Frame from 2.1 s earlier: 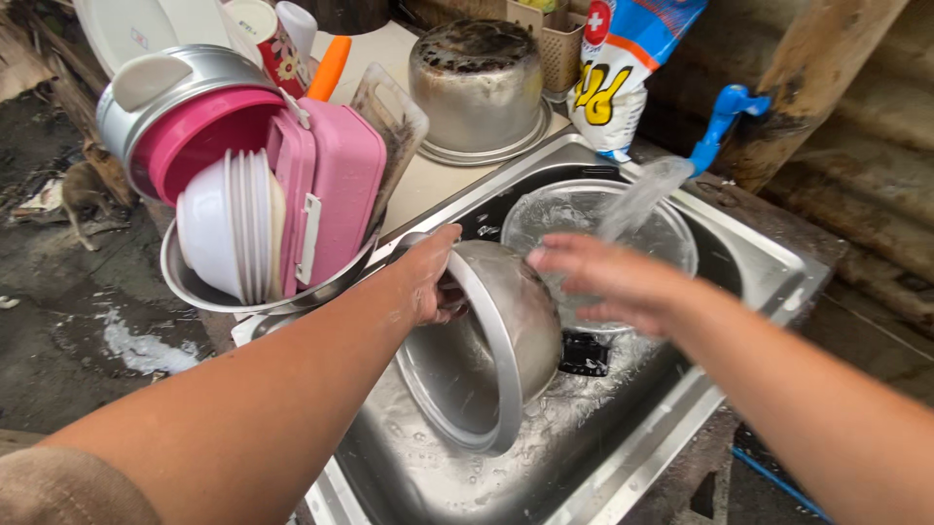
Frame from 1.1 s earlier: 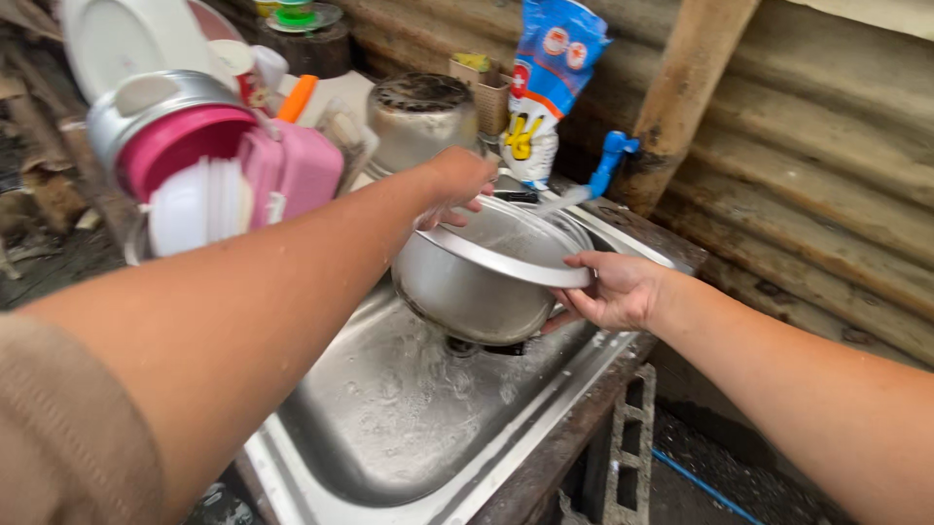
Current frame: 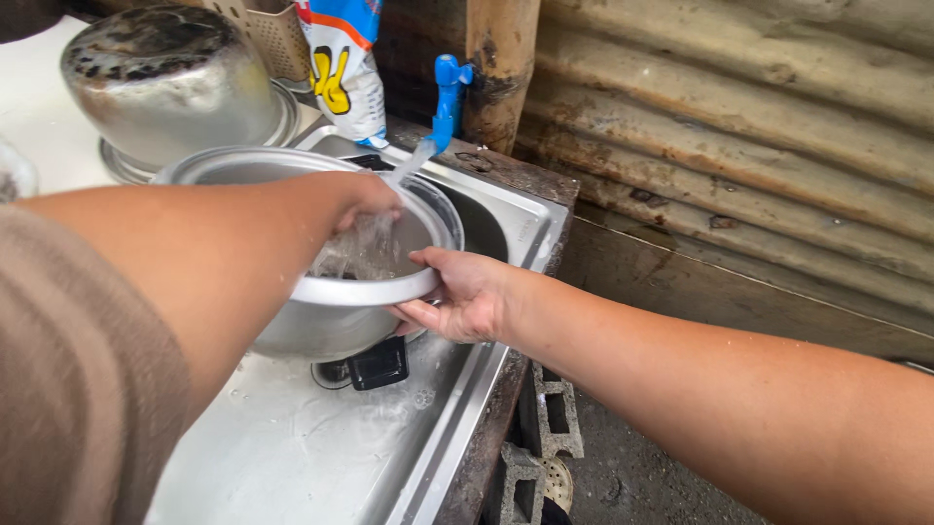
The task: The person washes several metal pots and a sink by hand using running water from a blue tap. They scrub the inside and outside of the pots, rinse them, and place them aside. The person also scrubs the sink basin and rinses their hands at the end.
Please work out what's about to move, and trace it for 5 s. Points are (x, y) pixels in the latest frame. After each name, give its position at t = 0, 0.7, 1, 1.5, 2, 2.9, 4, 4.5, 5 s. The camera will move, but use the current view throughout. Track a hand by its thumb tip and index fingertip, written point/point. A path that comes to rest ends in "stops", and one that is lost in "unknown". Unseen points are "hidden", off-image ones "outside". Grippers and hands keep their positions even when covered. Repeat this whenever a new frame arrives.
wide-rimmed metal pot: (321, 260) (328, 239) (340, 299) (400, 400) (417, 419) (393, 362) (284, 294) (399, 265) (355, 239)
left hand: (405, 208)/(396, 209) (221, 239)/(223, 206) (212, 301)/(218, 255) (248, 423)/(259, 389) (266, 431)/(250, 406) (260, 343)/(262, 308) (124, 133)/(185, 163) (264, 140)/(299, 189) (298, 145)/(289, 136)
right hand: (416, 254)/(398, 296) (445, 263)/(464, 246) (428, 336)/(411, 294) (457, 451)/(463, 438) (354, 335)/(339, 279) (423, 446)/(425, 421) (398, 210)/(358, 234) (371, 276)/(384, 228) (339, 217)/(347, 240)

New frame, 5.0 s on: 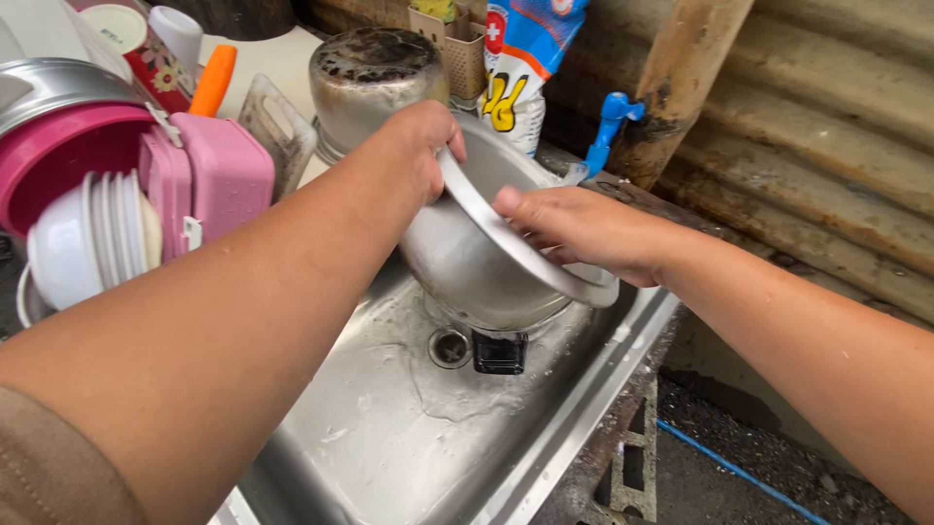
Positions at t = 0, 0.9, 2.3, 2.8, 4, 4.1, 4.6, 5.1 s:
wide-rimmed metal pot: (496, 233) (488, 173) (453, 263) hidden (365, 41) (359, 47) (344, 91) (345, 77)
left hand: (462, 143)/(454, 135) (484, 162)/(484, 142) (384, 331)/(411, 326) (340, 284)/(389, 293) (390, 204)/(403, 221) (393, 235)/(396, 245) (397, 280)/(404, 286) (444, 302)/(440, 308)
right hand: (511, 207)/(497, 231) (529, 296)/(529, 293) (558, 156)/(517, 170) (523, 165)/(520, 162) (454, 73)/(430, 91) (439, 73)/(417, 91) (398, 118)/(388, 132) (492, 266)/(491, 281)

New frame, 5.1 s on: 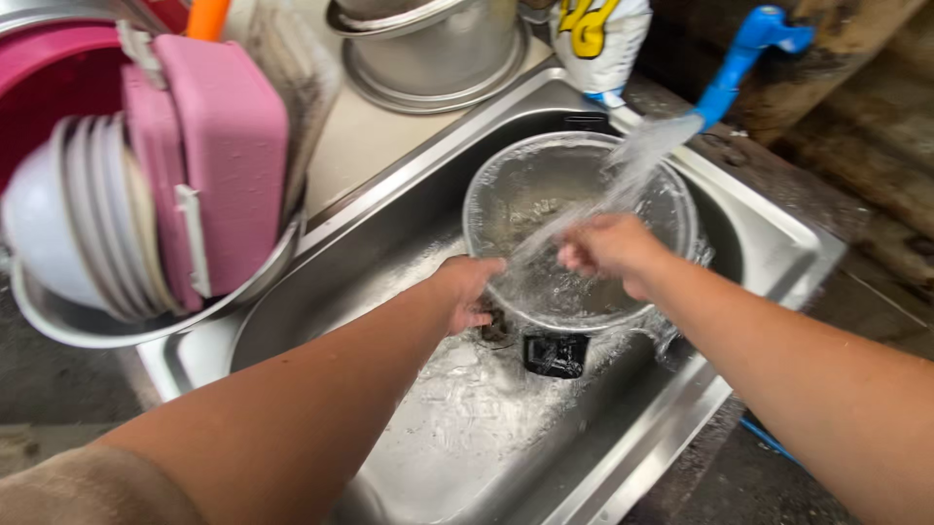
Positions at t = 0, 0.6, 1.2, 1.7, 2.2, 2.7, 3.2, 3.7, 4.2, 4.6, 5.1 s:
metal pot with black handles: (579, 236) (563, 257) (438, 443) (444, 455) (458, 408) (510, 297) (549, 271) (538, 254) (521, 233) (538, 307) (546, 274)
left hand: (503, 264)/(498, 269) (493, 303)/(487, 314) (349, 372)/(353, 378) (358, 278)/(348, 331) (351, 270)/(370, 285) (309, 207)/(339, 211) (474, 232)/(434, 237) (411, 257)/(420, 296) (413, 163)/(449, 187) (582, 263)/(513, 254) (553, 333)/(569, 246)
right hand: (565, 225)/(560, 241) (602, 408)/(556, 338) (470, 480)/(480, 471) (475, 417)/(479, 410) (495, 330)/(494, 332) (650, 243)/(609, 250) (633, 275)/(600, 281) (625, 268)/(592, 278) (596, 290)/(591, 305) (656, 221)/(641, 246) (624, 297)/(618, 306)

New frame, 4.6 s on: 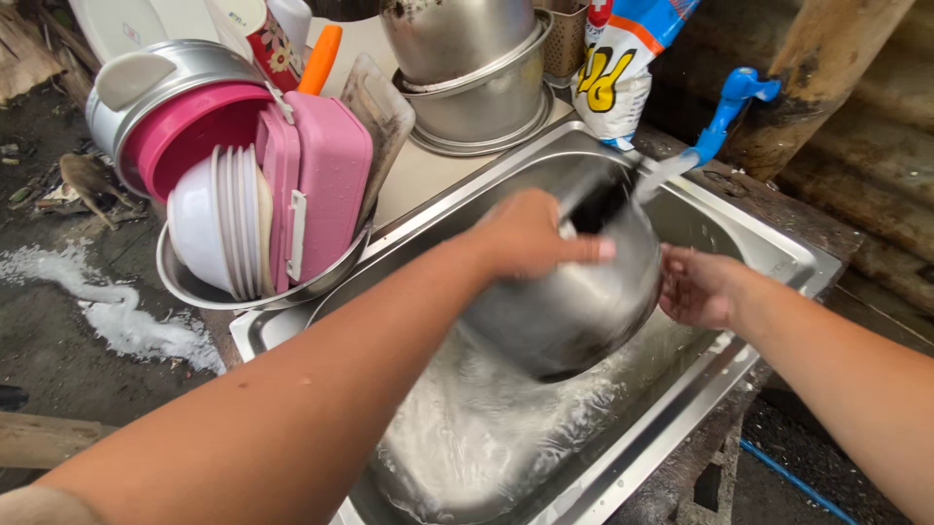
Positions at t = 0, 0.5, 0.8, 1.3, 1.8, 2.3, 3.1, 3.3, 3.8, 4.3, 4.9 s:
metal pot with black handles: (562, 277) (564, 284) (575, 235) (546, 233) (543, 296) (546, 290) (548, 297) (549, 296) (548, 289) (546, 289) (549, 301)
left hand: (597, 260)/(541, 259) (574, 321)/(587, 251) (543, 197)/(487, 178) (488, 213)/(508, 138) (493, 268)/(520, 207) (490, 264)/(511, 206) (512, 260)/(541, 206) (507, 259)/(531, 205) (507, 259)/(536, 199) (490, 261)/(507, 205) (504, 270)/(528, 213)
right hand: (665, 242)/(653, 265) (640, 314)/(634, 323) (626, 311)/(614, 315) (592, 273)/(607, 270) (583, 360)/(564, 327) (588, 340)/(578, 339) (589, 334)/(575, 317) (594, 337)/(579, 313) (580, 339)/(578, 299) (598, 338)/(590, 334) (595, 340)/(580, 329)

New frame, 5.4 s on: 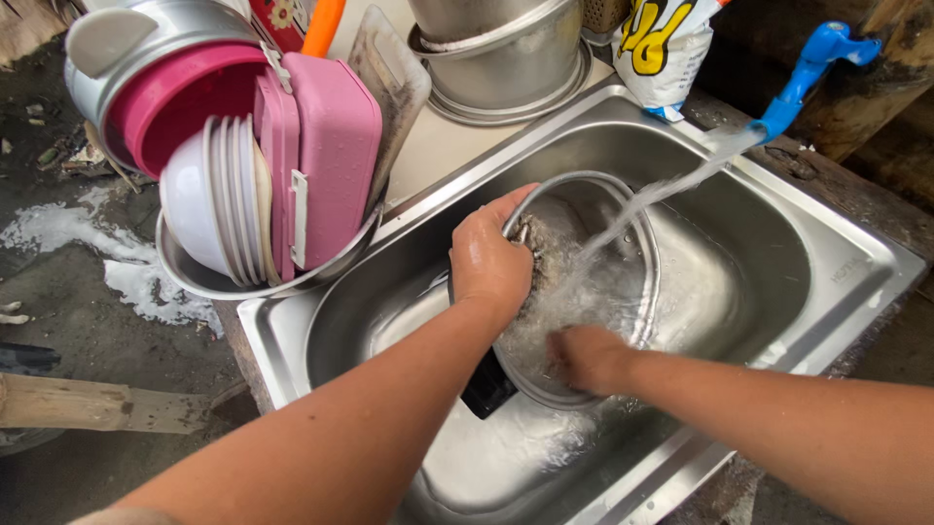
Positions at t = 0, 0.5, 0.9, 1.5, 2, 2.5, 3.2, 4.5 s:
metal pot with black handles: (566, 289) (562, 284) (565, 288) (553, 280) (536, 269) (615, 169) (591, 245) (605, 241)
left hand: (516, 247)/(536, 185) (512, 251)/(543, 186) (513, 257)/(543, 186) (500, 242)/(513, 182) (515, 150)/(514, 149) (502, 120)/(475, 101) (616, 222)/(619, 218) (519, 298)/(508, 255)
right hand: (567, 366)/(556, 346) (585, 352)/(580, 337) (569, 347)/(561, 326) (589, 374)/(539, 329) (572, 277)/(576, 276) (742, 81)/(691, 102) (597, 316)/(596, 308) (570, 324)/(569, 299)

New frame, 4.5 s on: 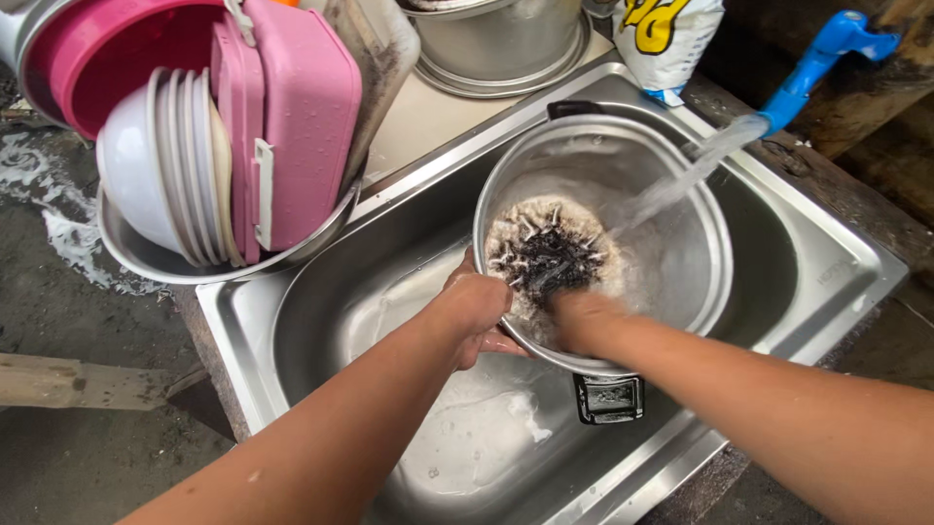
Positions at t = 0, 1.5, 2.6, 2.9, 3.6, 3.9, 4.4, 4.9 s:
metal pot with black handles: (601, 248) (570, 228) (611, 211) (608, 236) (615, 226) (596, 243) (639, 269) (696, 137)
left hand: (508, 304)/(497, 255) (495, 119)/(500, 141) (579, 60)/(548, 96) (524, 81)/(548, 160) (536, 175)/(548, 94) (510, 194)/(520, 128) (490, 172)/(511, 187) (493, 94)/(564, 104)
right hand: (558, 329)/(558, 301) (701, 239)/(647, 244) (751, 140)/(717, 156) (676, 233)/(672, 206) (606, 319)/(592, 267) (615, 319)/(631, 321) (822, 159)/(769, 218) (872, 146)/(784, 162)

